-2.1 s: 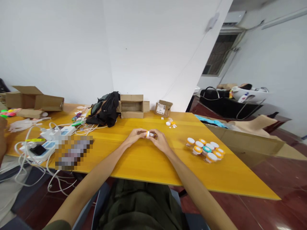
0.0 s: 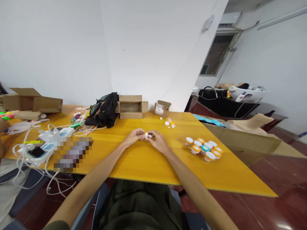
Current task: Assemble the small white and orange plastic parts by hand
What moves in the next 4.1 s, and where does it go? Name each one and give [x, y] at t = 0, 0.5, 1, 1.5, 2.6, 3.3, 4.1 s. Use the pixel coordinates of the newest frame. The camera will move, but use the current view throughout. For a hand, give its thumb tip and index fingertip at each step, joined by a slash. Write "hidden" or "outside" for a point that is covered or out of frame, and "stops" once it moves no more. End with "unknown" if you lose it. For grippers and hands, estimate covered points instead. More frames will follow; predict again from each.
left hand: [148, 136]/[145, 135] [147, 133]/[145, 135] [147, 138]/[145, 135] [148, 137]/[145, 137] [147, 131]/[143, 137] stops

